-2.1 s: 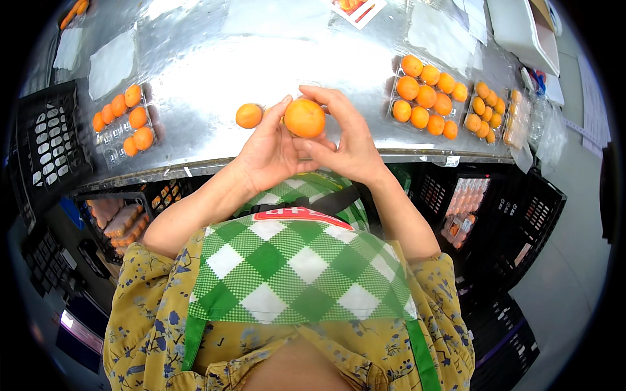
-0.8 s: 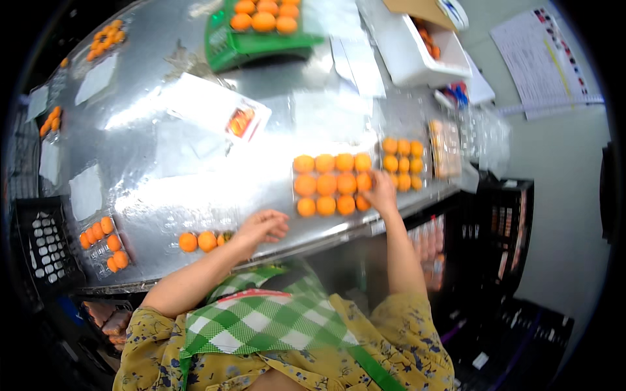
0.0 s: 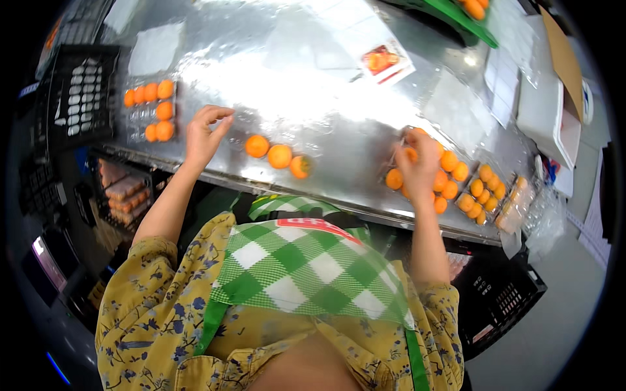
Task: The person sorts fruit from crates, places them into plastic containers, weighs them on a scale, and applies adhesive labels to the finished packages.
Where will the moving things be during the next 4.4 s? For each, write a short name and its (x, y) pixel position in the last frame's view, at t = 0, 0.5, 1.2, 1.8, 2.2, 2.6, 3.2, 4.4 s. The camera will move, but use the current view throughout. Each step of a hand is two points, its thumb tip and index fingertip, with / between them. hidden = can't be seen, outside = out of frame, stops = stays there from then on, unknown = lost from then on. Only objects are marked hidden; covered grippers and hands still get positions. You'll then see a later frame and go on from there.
clear clamshell of twelve persimmons: (438, 164) (438, 164) (438, 164) (438, 164) (438, 164) (438, 164) (438, 164) (485, 170)
clear clamshell of eleven persimmons: (475, 8) (475, 8) outside outside outside outside outside outside
round orange persimmon: (449, 190) (449, 190) (449, 190) (449, 190) (449, 190) hidden hidden (479, 218)
small deep-orange persimmon: (439, 204) (439, 204) (439, 204) (439, 204) (439, 204) hidden hidden (459, 232)
orange persimmon: (426, 196) (426, 196) (426, 196) (426, 196) (426, 196) (426, 196) (426, 196) (457, 218)
left hand: (231, 121)/(231, 113) (246, 140)/(241, 116) outside outside outside outside (324, 14)/(325, 18) (427, 147)/(421, 146)
right hand: (398, 149)/(408, 133) (341, 109)/(359, 91) (516, 63)/(506, 65) (521, 56)/(514, 49) outside outside (448, 153)/(447, 151) (525, 195)/(518, 193)

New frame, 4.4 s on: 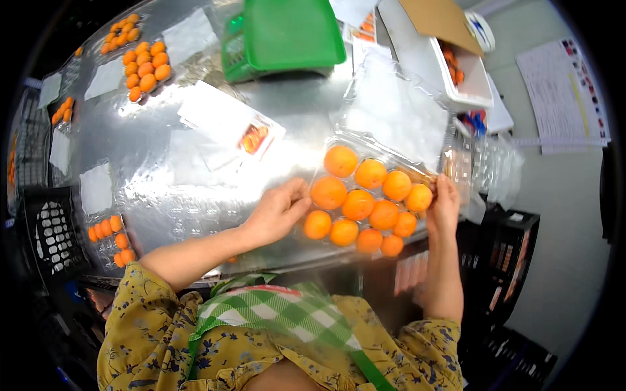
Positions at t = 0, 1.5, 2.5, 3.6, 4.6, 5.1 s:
clear clamshell of twelve persimmons: (375, 186) (298, 34) (291, 39) stops
round orange persimmon: (404, 224) (349, 63) (343, 64) hidden hidden hidden
small deep-orange persimmon: (392, 245) (350, 84) (343, 85) (347, 55) (273, 237) (269, 239)
orange persimmon: (369, 240) (307, 66) (290, 59) (290, 59) hidden hidden
left hand: (307, 200)/(303, 201) (229, 60)/(232, 67) (183, 86)/(191, 86) (153, 254)/(155, 251) (212, 257)/(201, 232) (203, 255)/(199, 235)
right hand: (442, 175)/(433, 178) (367, 15)/(375, 25) (355, 10)/(368, 10) (338, 61)/(343, 47) (265, 249)/(267, 231) (263, 249)/(267, 233)

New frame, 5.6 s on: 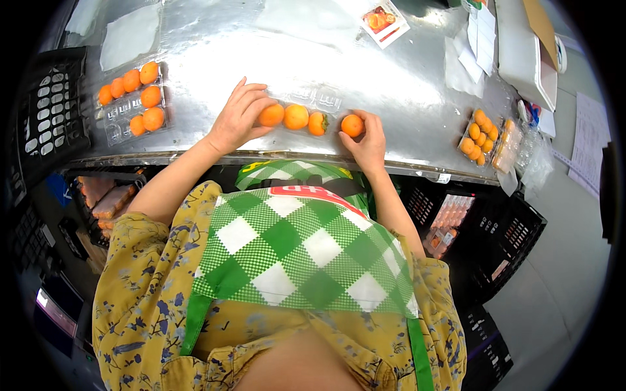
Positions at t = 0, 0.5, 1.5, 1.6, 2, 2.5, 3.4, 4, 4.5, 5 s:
orange persimmon with green calyx: (271, 114) (318, 90) (357, 73) (355, 66) (350, 58) (333, 65) (176, 103) (140, 121) (135, 102) (135, 102)
left hand: (268, 124)/(273, 100) (298, 74)/(328, 88) (348, 93)/(353, 54) (345, 82)/(350, 53) (340, 66)/(344, 50) (321, 67)/(325, 64) (170, 101)/(196, 96) (160, 122)/(145, 108) (147, 106)/(135, 91) (133, 107)/(123, 95)
right hand: (344, 134)/(357, 114) (347, 117)/(345, 80) (371, 59)/(343, 79) (370, 60)/(347, 83) (356, 80)/(362, 48) (331, 96)/(330, 47) (194, 120)/(182, 83) (170, 133)/(149, 107) (287, 109)/(289, 79) (329, 140)/(330, 110)

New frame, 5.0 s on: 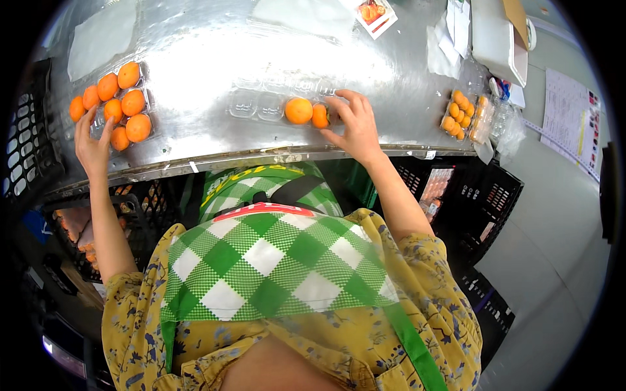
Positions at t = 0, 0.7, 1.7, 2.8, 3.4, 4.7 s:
yellow-orange persimmon: (298, 110) (320, 107) (350, 98) (371, 61) (380, 41) (442, 37)
left hand: (109, 117)/(97, 105) (277, 128)/(273, 93) (352, 120)/(353, 80) (356, 38)/(377, 72) (372, 29)/(372, 26) unknown
right hand: (329, 130)/(331, 101) (315, 130)/(320, 97) (372, 95)/(347, 96) (379, 81)/(378, 40) (383, 49)/(382, 25) (436, 49)/(452, 29)

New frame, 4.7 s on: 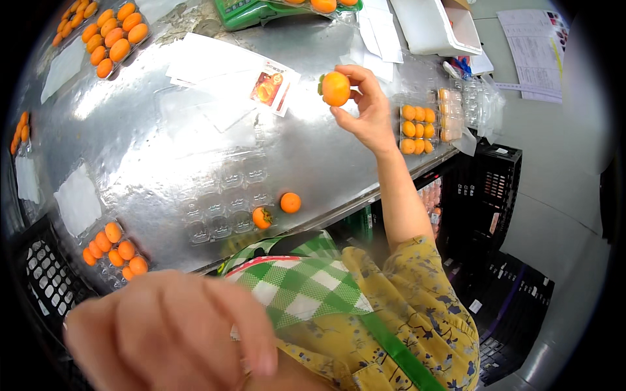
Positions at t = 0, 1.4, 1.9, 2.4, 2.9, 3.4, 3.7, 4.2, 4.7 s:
clear clamshell of twelve persimmons: (321, 4) (321, 4) (321, 4) outside outside (348, 124) (337, 138) stops
round orange persimmon: hidden (353, 1) (353, 1) (345, 4) (355, 5) (381, 149) (364, 154) stops
yellow-orange persimmon: (335, 89) (354, 18) (354, 18) (346, 24) (351, 30) (371, 171) (355, 173) stops
orange persimmon: hidden (336, 10) (336, 10) (322, 15) (324, 19) (350, 169) (337, 171) stops
right hand: (333, 108)/(341, 72) (375, 17)/(386, 14) outside/(379, 3) outside outside (399, 93)/(393, 103) (375, 108)/(373, 115) (366, 105)/(366, 96) (361, 176)/(372, 154)

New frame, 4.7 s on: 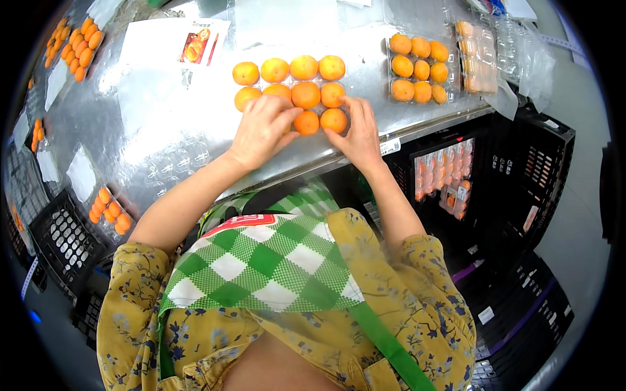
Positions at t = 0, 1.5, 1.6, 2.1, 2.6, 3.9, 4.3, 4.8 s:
clear clamshell of twelve persimmons: (291, 83) (291, 83) (291, 83) (291, 83) (291, 83) (291, 86) (293, 96) (292, 99)
yellow-orange persimmon: (334, 120) (306, 121) stops
orange persimmon: (306, 122) (263, 114) (266, 114) (269, 115) (304, 130) (333, 120) stops
left hand: (288, 135)/(300, 107) (268, 132)/(256, 94) (271, 132)/(258, 93) (274, 133)/(263, 94) (309, 145)/(302, 101) (190, 46)/(220, 38) (248, 108)/(232, 81) (240, 114)/(239, 119)
right hand: (332, 128)/(343, 100) (311, 134)/(310, 112) (310, 133)/(310, 112) (303, 133)/(313, 115) (308, 151)/(321, 121) (333, 133)/(350, 120) (358, 106)/(352, 103) (344, 107)/(345, 114)

